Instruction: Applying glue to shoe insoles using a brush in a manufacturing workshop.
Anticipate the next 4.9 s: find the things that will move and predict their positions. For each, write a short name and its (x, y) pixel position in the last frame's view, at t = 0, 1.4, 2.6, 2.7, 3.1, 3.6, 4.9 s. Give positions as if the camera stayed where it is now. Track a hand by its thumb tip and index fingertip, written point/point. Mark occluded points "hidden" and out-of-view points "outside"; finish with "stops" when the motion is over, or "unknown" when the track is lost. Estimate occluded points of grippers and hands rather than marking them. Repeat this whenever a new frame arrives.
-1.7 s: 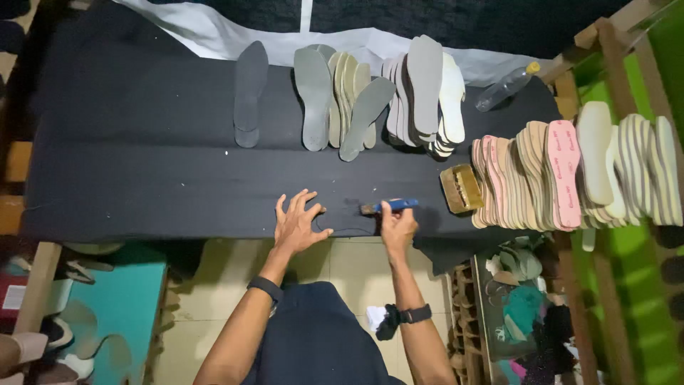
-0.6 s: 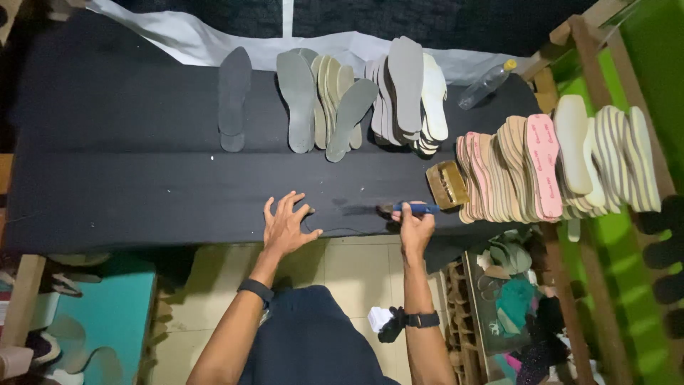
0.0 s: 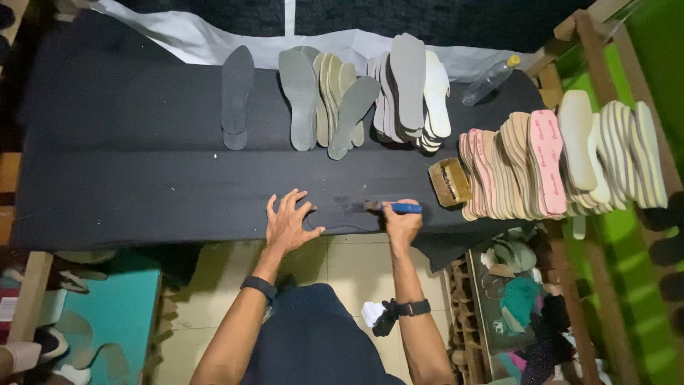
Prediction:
blue-handled glue brush: (393, 207) (385, 209) (409, 211) (388, 209) (402, 213) (369, 212) (406, 222)
right hand: (384, 203)/(397, 205) (379, 204)/(388, 205) (404, 204)/(415, 208) (384, 204)/(393, 207) (394, 209)/(404, 210) (363, 208)/(372, 208) (399, 215)/(409, 219)

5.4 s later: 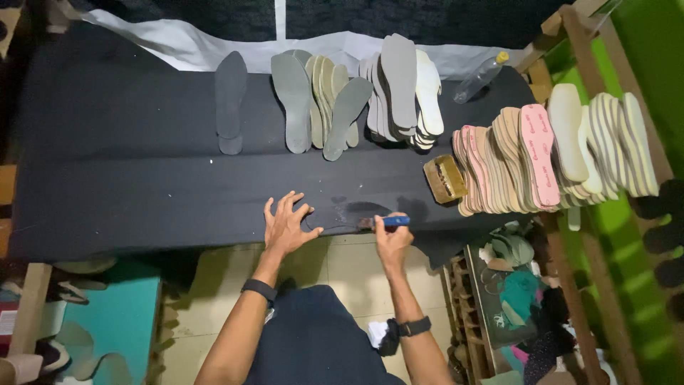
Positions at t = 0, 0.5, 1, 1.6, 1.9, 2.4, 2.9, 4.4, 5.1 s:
blue-handled glue brush: (385, 221) (372, 219) (413, 219) (412, 218) (417, 217) (412, 216) (374, 218) (433, 211) (484, 191)
right hand: (378, 216)/(387, 219) (366, 214)/(374, 215) (409, 213)/(418, 215) (404, 213)/(414, 212) (411, 211)/(419, 214) (406, 208)/(413, 212) (366, 215)/(374, 216) (428, 204)/(435, 207) (478, 184)/(482, 187)

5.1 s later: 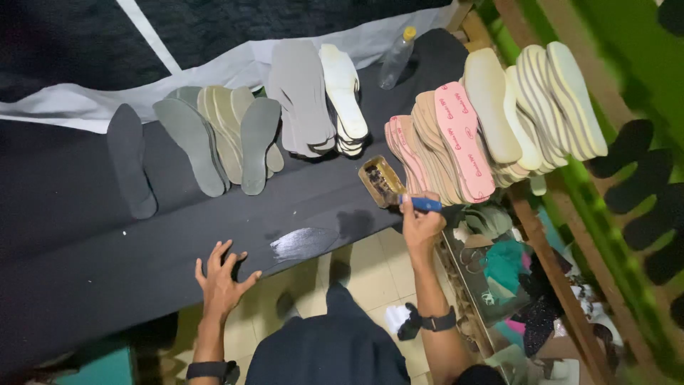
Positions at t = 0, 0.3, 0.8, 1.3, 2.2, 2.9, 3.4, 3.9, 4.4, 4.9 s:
blue-handled glue brush: (415, 202) (404, 175) (409, 171) (405, 173) (410, 184) (263, 250) (274, 241) (257, 254) (245, 262) (270, 250)
left hand: (260, 276)/(245, 257) (266, 275)/(248, 258) (268, 276)/(249, 258) (267, 272)/(248, 255) (266, 275)/(244, 258) (244, 279)/(197, 262) (241, 280)/(195, 263) stops
right hand: (406, 197)/(412, 198) (403, 171)/(407, 171) (405, 168)/(409, 167) (402, 172)/(407, 169) (398, 181)/(402, 179) (257, 244)/(267, 242) (270, 236)/(280, 233) (255, 250)/(264, 247) (240, 257)/(251, 253) (265, 245)/(275, 242)

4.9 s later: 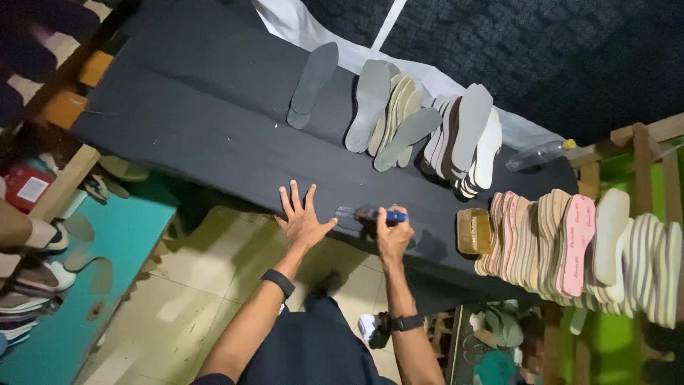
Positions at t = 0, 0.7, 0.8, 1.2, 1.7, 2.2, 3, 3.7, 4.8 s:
blue-handled glue brush: (382, 215) (368, 211) (361, 210) (377, 214) (395, 224) (366, 216) (372, 220) (367, 221) (377, 227)
right hand: (382, 208)/(389, 212) (369, 205)/(376, 207) (361, 204)/(369, 206) (377, 209)/(384, 210) (393, 218)/(400, 220) (367, 211)/(374, 215) (371, 214)/(377, 217) (367, 215)/(374, 218) (377, 219)/(384, 222)

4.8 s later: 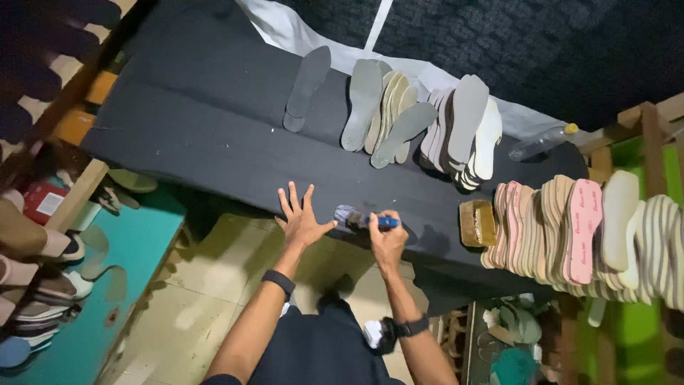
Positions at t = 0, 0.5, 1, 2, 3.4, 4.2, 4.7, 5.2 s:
blue-handled glue brush: (374, 221) (384, 233) (361, 219) (368, 232) (443, 260) (481, 237) (495, 234) (495, 224)
dark gray insole: (376, 225) (376, 225) (376, 225) (376, 225) (376, 225) (381, 231) (386, 238) (376, 213)
left hand: (336, 227)/(310, 185) (335, 226)/(310, 185) (337, 227)/(312, 186) (338, 215)/(312, 187) (343, 215)/(316, 186) (380, 249)/(390, 209) (373, 244)/(383, 219) (381, 237)/(369, 207)
right hand: (373, 214)/(381, 216) (383, 227)/(391, 227) (364, 215)/(371, 217) (371, 226)/(377, 226) (460, 252)/(466, 257) (502, 231)/(518, 230) (511, 225)/(538, 222) (441, 246)/(437, 243)

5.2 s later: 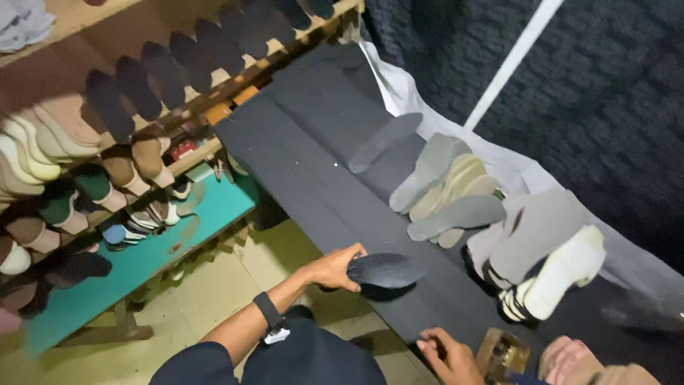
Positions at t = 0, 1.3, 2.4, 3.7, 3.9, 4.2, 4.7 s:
dark gray insole: (376, 269) (310, 26) outside outside stops
dark gray insole: (386, 140) (386, 140) (386, 140) (386, 140) (386, 140) (399, 127) (380, 129)
left hand: (357, 291)/(364, 258) (297, 11)/(295, 5) outside (348, 140)/(351, 141) (369, 133)/(371, 127) (372, 146)/(372, 137) (354, 125)/(360, 121)
right hand: (424, 343)/(425, 339) (323, 48)/(324, 38) outside (375, 159)/(382, 164) (381, 143)/(387, 147) (379, 144)/(393, 147) (389, 144)/(396, 150)

